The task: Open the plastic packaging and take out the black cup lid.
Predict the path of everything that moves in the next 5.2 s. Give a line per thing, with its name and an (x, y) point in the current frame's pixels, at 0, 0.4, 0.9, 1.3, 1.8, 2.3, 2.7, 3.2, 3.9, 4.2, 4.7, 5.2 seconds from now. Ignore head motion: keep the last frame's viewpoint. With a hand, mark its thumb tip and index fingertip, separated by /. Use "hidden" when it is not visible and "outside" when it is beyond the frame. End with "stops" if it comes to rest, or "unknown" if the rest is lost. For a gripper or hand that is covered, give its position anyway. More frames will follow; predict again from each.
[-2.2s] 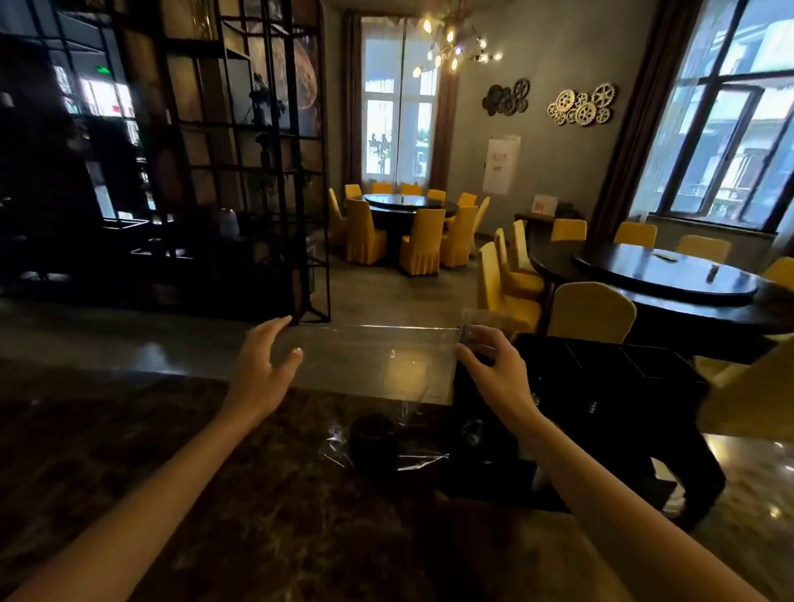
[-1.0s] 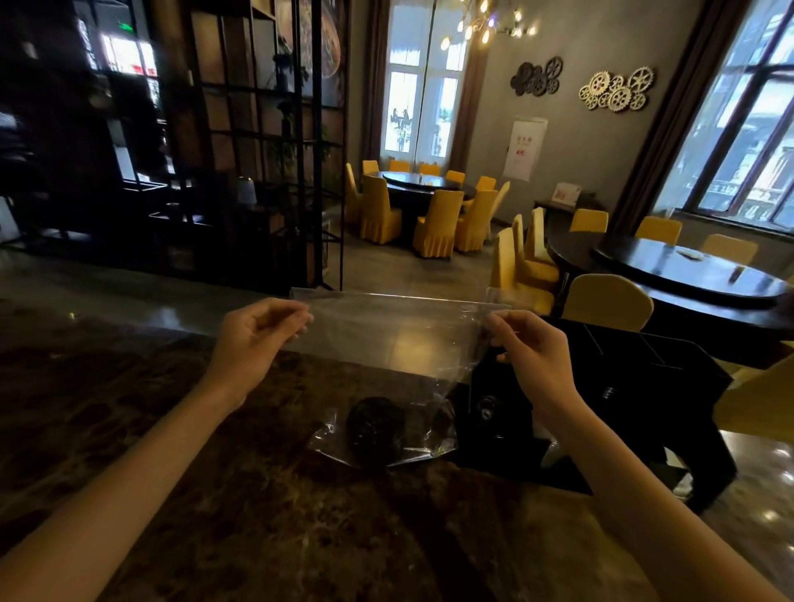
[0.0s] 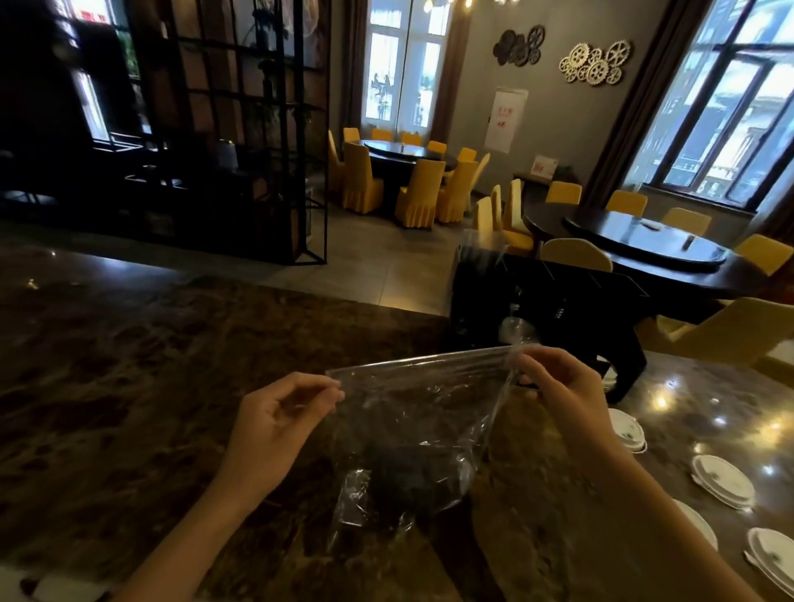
clear plastic bag: (412, 432) (392, 434) (399, 420) (408, 406) (394, 408) (400, 409) (402, 414) (409, 410) (420, 402) (430, 398) (445, 409) (442, 396)
stack of black cup lids: (403, 482) (395, 489) (382, 504) (379, 499) (398, 477) stops
left hand: (336, 398)/(340, 387) (331, 413)/(334, 396) (336, 409)/(341, 398) (343, 396)/(345, 364) (340, 392)/(341, 378) (365, 389)/(366, 377) (367, 390)/(367, 378) (403, 424)/(402, 380) (424, 375)/(421, 368) (433, 370)/(427, 362) (478, 361)/(475, 361) (469, 353)/(474, 349)
right hand: (520, 361)/(517, 350) (391, 422)/(396, 396) (367, 407)/(368, 395) (369, 395)/(369, 389) (382, 391)/(384, 384) (393, 396)/(408, 384) (406, 398)/(422, 383) (417, 394)/(425, 375) (425, 390)/(457, 362) (456, 377)/(463, 358) (472, 370)/(475, 356) (469, 367)/(503, 339)

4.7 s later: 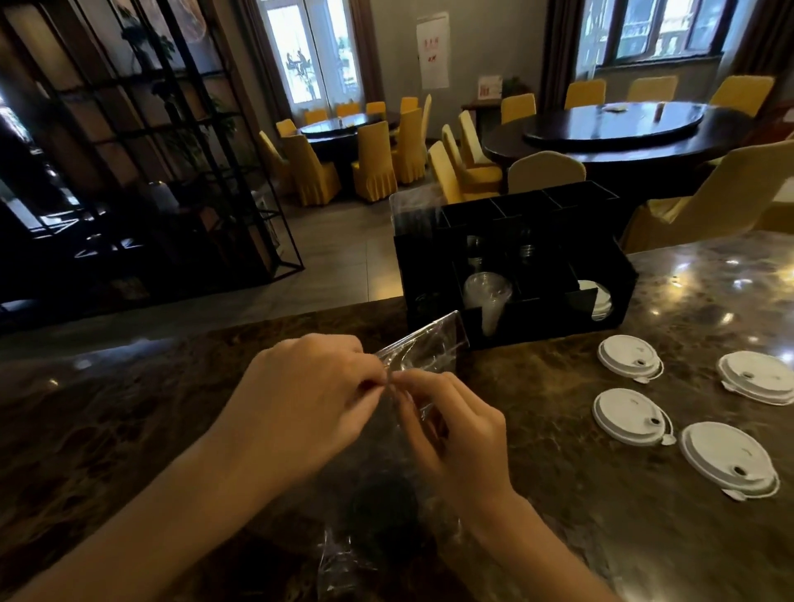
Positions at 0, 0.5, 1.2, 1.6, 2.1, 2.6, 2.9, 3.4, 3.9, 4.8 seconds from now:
clear plastic bag: (372, 459) (362, 446) (361, 428) (352, 424) (371, 414) (360, 415) (364, 425) (352, 430) (378, 437) (395, 458)
left hand: (391, 387)/(399, 379) (379, 380)/(384, 370) (367, 347)/(375, 346) (346, 323)/(352, 324) (423, 321)/(409, 299) (389, 307)/(389, 268) (365, 353)/(371, 328) (303, 359)/(301, 321) (319, 342)/(333, 319) (374, 465)/(382, 426)
right hand: (398, 392)/(400, 370) (398, 386)/(427, 336) (416, 371)/(418, 369) (419, 374)/(419, 372) (418, 370)/(420, 370) (437, 376)/(443, 372) (435, 325)/(409, 292) (385, 328)/(350, 311) (395, 346)/(357, 347) (423, 442)/(355, 404)

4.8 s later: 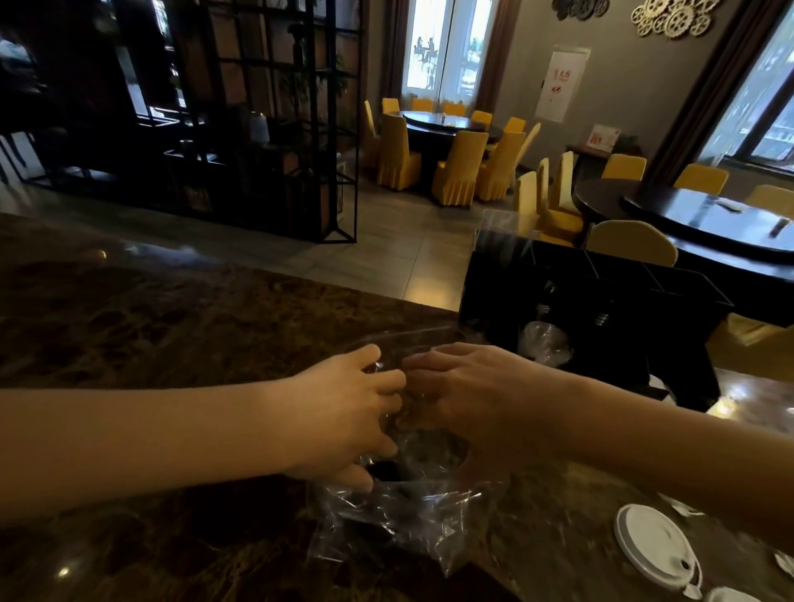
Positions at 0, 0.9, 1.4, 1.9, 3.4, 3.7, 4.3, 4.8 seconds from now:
clear plastic bag: (403, 484) (397, 472) (401, 498) (396, 502) (401, 533) stops
left hand: (380, 483)/(399, 442) (394, 439)/(364, 447) (354, 508)/(349, 467) (351, 545)/(359, 473) (392, 564)/(393, 458) (390, 570)/(394, 465) (389, 573)/(381, 465) (388, 571)/(376, 473)
right hand: (439, 482)/(382, 409) (415, 448)/(415, 437) (430, 473)/(391, 461) (419, 501)/(429, 479) (399, 566)/(424, 472) (397, 574)/(416, 473) (403, 580)/(421, 470) (402, 575)/(424, 466)

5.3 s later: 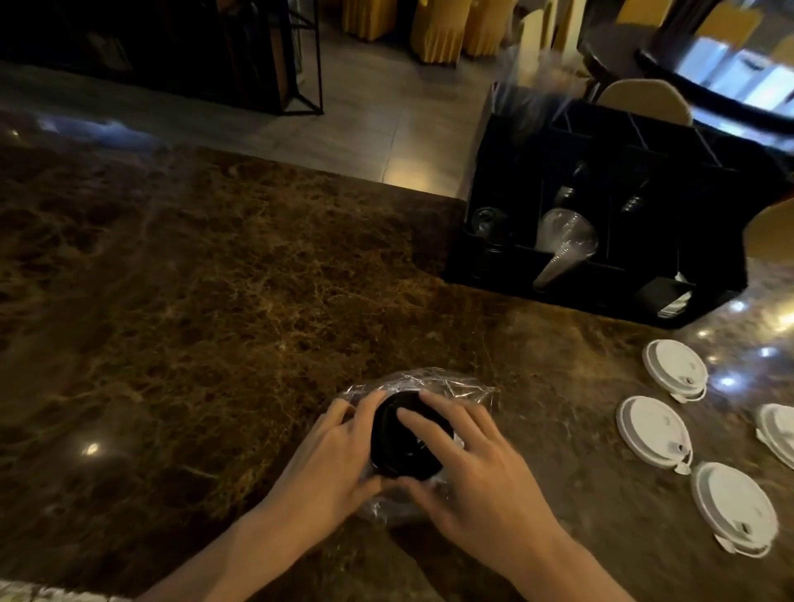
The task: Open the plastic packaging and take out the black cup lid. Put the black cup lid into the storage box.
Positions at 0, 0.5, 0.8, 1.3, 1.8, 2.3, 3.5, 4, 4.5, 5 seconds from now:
clear plastic bag: (407, 441) (405, 427) (409, 423) (420, 422) (426, 418) (398, 402) (321, 345) stops
stack of black cup lids: (407, 434) (399, 430) (410, 424) (462, 419) (490, 429) (466, 408) (549, 156) (525, 191) (486, 223) (507, 215)
left hand: (401, 478)/(392, 385) (378, 461)/(374, 394) (390, 453)/(389, 382) (417, 441)/(423, 372) (437, 446)/(457, 379) (402, 430)/(426, 366) (490, 130)/(531, 141) (500, 181)/(505, 196) (511, 210)/(516, 213) (523, 233)/(509, 218)
right hand: (399, 483)/(402, 412) (384, 479)/(409, 418) (389, 464)/(422, 408) (425, 457)/(472, 394) (447, 446)/(494, 391) (440, 441)/(474, 375) (531, 207)/(587, 120) (523, 222)/(534, 158) (500, 252)/(499, 206) (543, 238)/(540, 193)

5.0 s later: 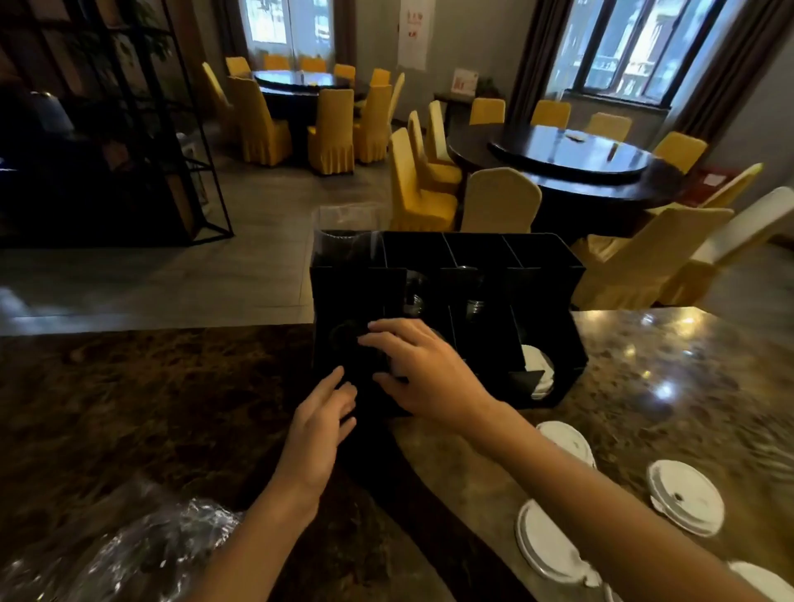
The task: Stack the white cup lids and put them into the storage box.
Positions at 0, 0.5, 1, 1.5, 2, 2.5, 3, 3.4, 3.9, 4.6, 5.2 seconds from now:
white cup lid: (552, 544) (552, 544) (556, 538) (575, 491) (575, 451) (565, 447) (570, 449) (569, 451) (573, 453) (683, 574) outside
left hand: (350, 383)/(345, 361) (542, 532)/(528, 476) (586, 578)/(537, 497) (588, 533)/(562, 448) (571, 475)/(561, 407) (570, 471)/(551, 409) (582, 473)/(565, 417) (580, 475)/(557, 419) (580, 483)/(556, 422) outside/(663, 512) outside/(646, 557)
right hand: (379, 375)/(363, 335) (584, 495)/(572, 455) (591, 545)/(555, 483) (595, 522)/(595, 437) (586, 475)/(590, 420) (576, 469)/(577, 414) (582, 470)/(579, 414) (580, 472)/(575, 413) (580, 480)/(584, 421) outside/(714, 539) outside/(684, 570)

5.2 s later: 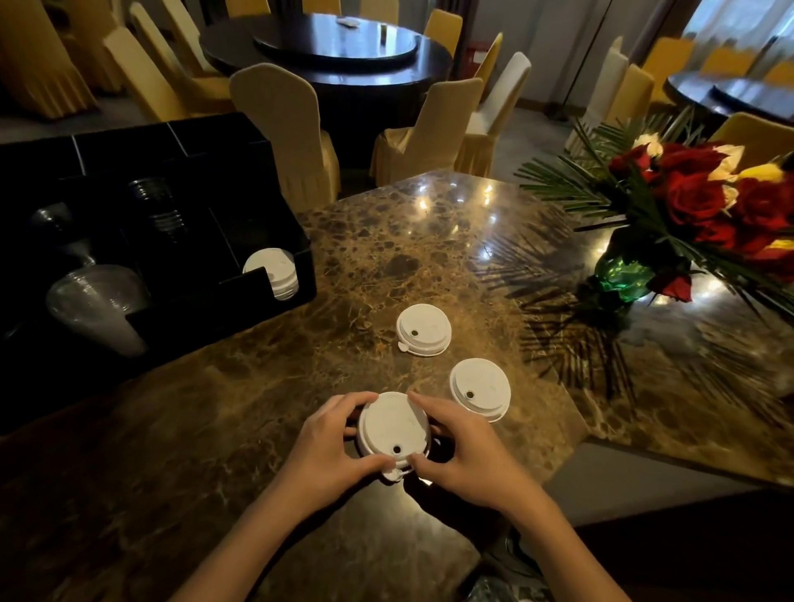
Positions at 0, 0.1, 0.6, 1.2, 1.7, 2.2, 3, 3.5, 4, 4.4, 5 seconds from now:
white cup lid: (395, 427) (394, 429) (410, 421) (489, 376) (487, 380) (483, 381) (425, 311) (424, 317) (424, 317) (424, 303) (277, 189)
left hand: (395, 462)/(381, 393) (397, 462)/(378, 397) (406, 457)/(394, 388) (471, 396)/(485, 341) (478, 397)/(504, 348) (464, 401)/(484, 348) (412, 331)/(416, 286) (411, 336)/(412, 292) (411, 335)/(388, 314) (398, 333)/(399, 315) (269, 269)/(300, 258)
right hand: (407, 455)/(408, 389) (407, 454)/(403, 387) (419, 453)/(422, 382) (486, 401)/(512, 357) (477, 407)/(508, 361) (474, 407)/(506, 359) (422, 333)/(443, 289) (421, 339)/(444, 296) (423, 334)/(421, 326) (430, 321)/(426, 308) (302, 217)/(291, 199)

